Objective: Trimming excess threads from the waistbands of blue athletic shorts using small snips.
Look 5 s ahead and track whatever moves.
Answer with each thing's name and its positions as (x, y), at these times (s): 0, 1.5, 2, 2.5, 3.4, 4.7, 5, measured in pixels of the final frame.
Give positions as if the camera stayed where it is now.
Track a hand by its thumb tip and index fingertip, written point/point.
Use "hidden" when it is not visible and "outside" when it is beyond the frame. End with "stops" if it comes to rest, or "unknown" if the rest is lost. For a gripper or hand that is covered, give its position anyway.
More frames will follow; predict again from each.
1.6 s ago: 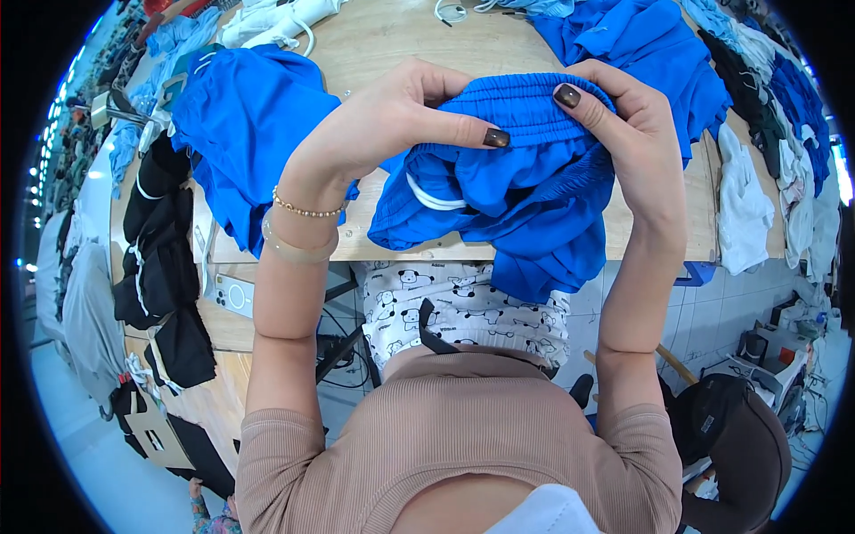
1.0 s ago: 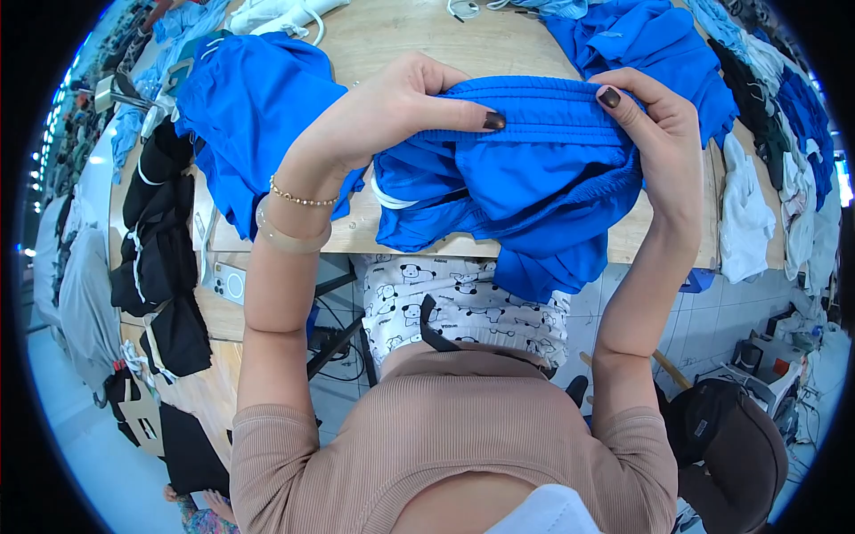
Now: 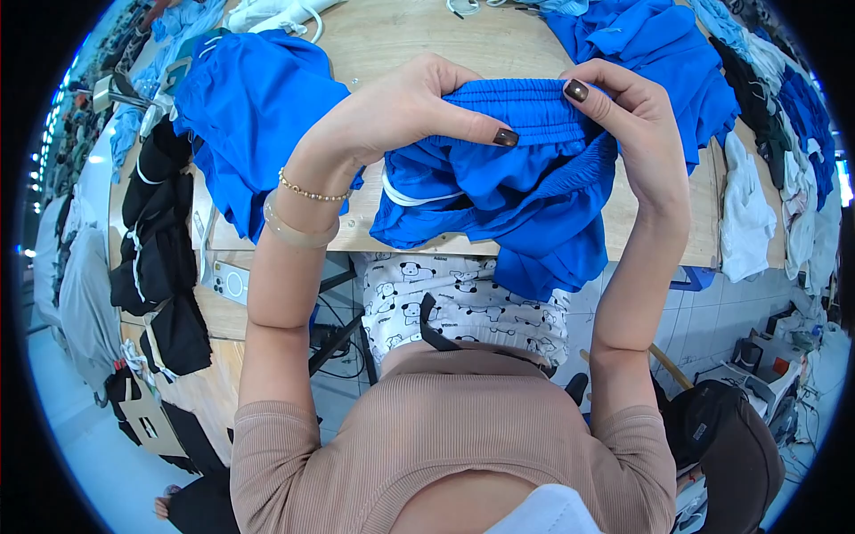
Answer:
blue athletic shorts with white drawstring: (508, 176) (493, 174) (488, 176) (488, 175) (487, 174) (497, 167) (497, 169)
red-handled thread snips: hidden (576, 161) (561, 156) (560, 156) (559, 156) (560, 159) (558, 167)
left hand: (496, 143)/(502, 132) (503, 127)/(510, 115) (496, 126)/(502, 111) (498, 124)/(503, 116) (503, 121)/(503, 112) (499, 127)/(510, 114) (506, 129)/(516, 113)
right hand: (569, 92)/(559, 87) (570, 180)/(556, 167) (554, 173)/(538, 167) unknown

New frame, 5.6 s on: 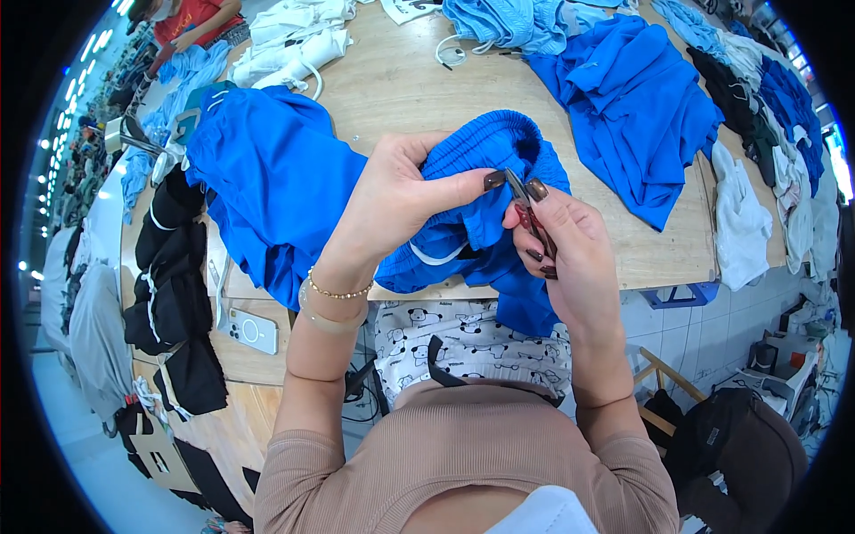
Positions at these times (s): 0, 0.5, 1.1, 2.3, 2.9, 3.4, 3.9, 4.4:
blue athletic shorts with white drawstring: (481, 222) (478, 220) (500, 226) (494, 256) (494, 259) (494, 259) (489, 259) (482, 248)
red-handled thread snips: (526, 211) (524, 206) (561, 149) (554, 226) (544, 225) (536, 223) (532, 220) (546, 220)
left hand: (487, 181)/(495, 162) (483, 178)/(490, 163) (491, 187)/(497, 177) (489, 244)/(491, 224) (496, 250)/(490, 227) (499, 251)/(491, 227) (488, 241)/(495, 216) (453, 211)/(468, 190)
right hand: (538, 189)/(510, 223) (534, 185)/(508, 218) (539, 159)/(534, 137) (552, 230)/(561, 214) (542, 235)/(568, 216) (528, 236)/(535, 217) (512, 244)/(537, 218) (516, 224)/(523, 200)

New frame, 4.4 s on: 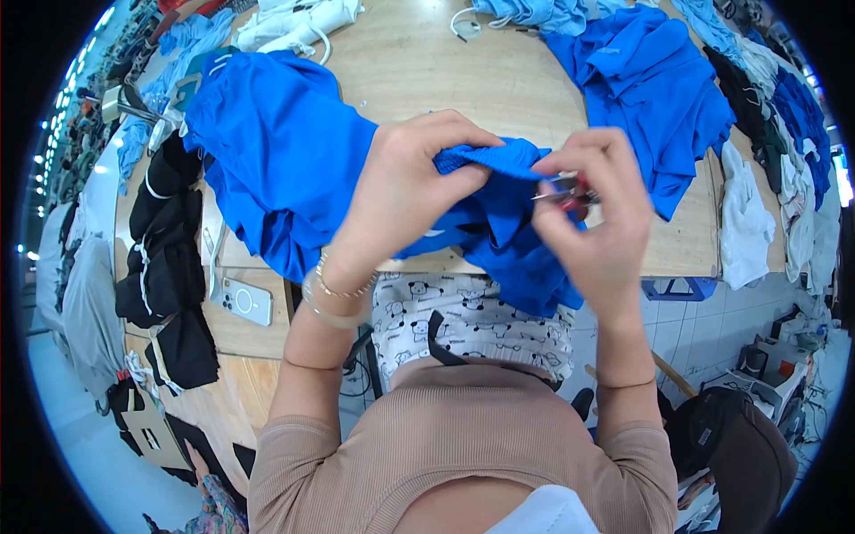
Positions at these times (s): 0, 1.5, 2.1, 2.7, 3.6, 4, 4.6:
blue athletic shorts with white drawstring: (501, 218) (503, 210) (480, 213) (482, 212) (480, 209) (477, 207) (494, 213)
red-handled thread snips: (570, 194) (623, 120) (534, 206) (540, 202) (537, 201) (535, 208) (631, 132)
left hand: (471, 177)/(488, 156) (468, 199)/(475, 182) (480, 179)/(489, 167) (484, 177)/(491, 166) (484, 175)/(488, 166) (484, 174)/(489, 164) (489, 176)/(486, 176)
right hand: (539, 195)/(549, 170) (595, 130)/(583, 117) (529, 222)/(521, 222) (532, 219)/(528, 222) (530, 217)/(530, 215) (548, 189)/(511, 223) (608, 127)/(579, 133)

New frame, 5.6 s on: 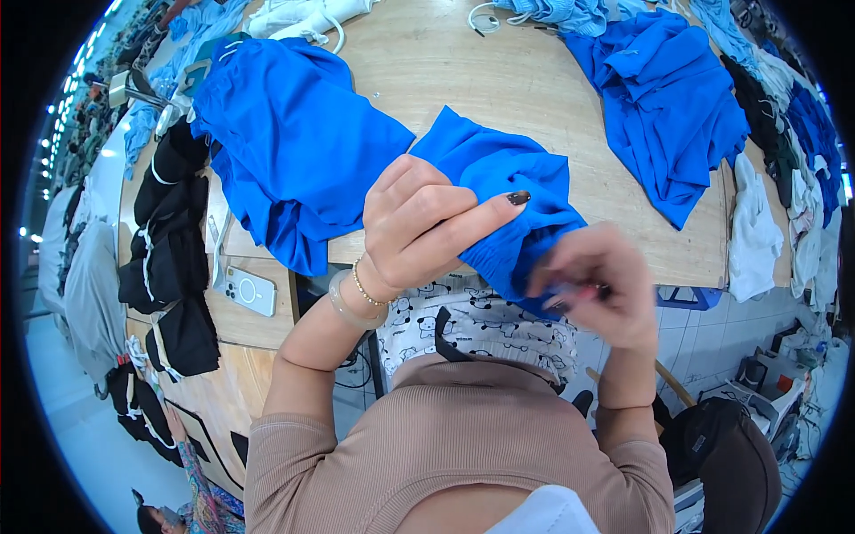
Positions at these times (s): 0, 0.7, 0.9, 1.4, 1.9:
blue athletic shorts with white drawstring: (505, 220) (514, 238) stops
red-handled thread snips: (577, 292) (582, 212) stops
right hand: (554, 295)/(555, 267) (570, 235)/(596, 204) (570, 234)/(597, 204) (569, 225)/(582, 207) (570, 226)/(587, 206)

